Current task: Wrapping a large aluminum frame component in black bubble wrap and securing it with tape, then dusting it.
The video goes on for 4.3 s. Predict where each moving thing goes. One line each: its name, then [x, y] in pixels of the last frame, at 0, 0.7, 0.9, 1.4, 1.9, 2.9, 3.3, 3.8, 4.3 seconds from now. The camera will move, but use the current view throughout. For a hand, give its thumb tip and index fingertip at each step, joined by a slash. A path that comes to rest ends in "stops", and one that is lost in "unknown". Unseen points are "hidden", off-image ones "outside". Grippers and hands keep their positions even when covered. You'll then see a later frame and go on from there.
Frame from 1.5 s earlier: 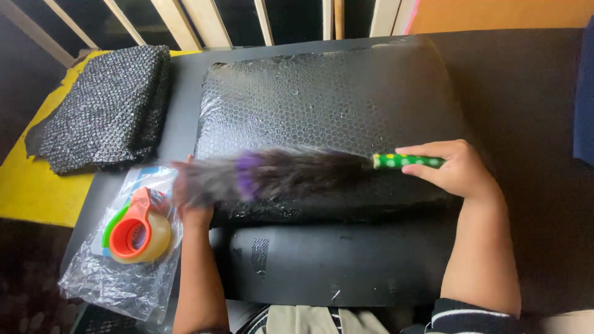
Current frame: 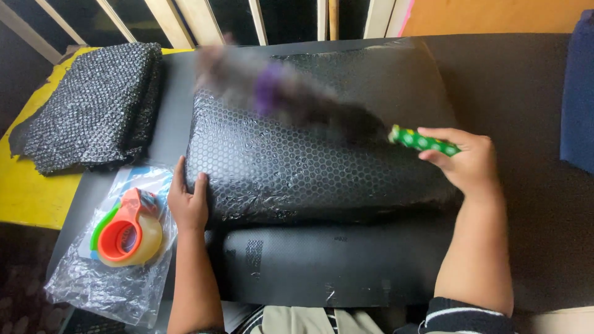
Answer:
feather duster with green handle: [320, 107] [321, 148] [345, 130] [331, 159] [395, 70] [396, 94] [368, 135] [465, 65] [473, 77]
right hand: [422, 155]/[422, 133] [442, 154]/[444, 142] [450, 138]/[456, 133] [453, 151]/[455, 142] [478, 123]/[483, 120] [506, 121]/[502, 137] [490, 132]/[490, 142] [539, 115]/[532, 131] [546, 133]/[536, 146]

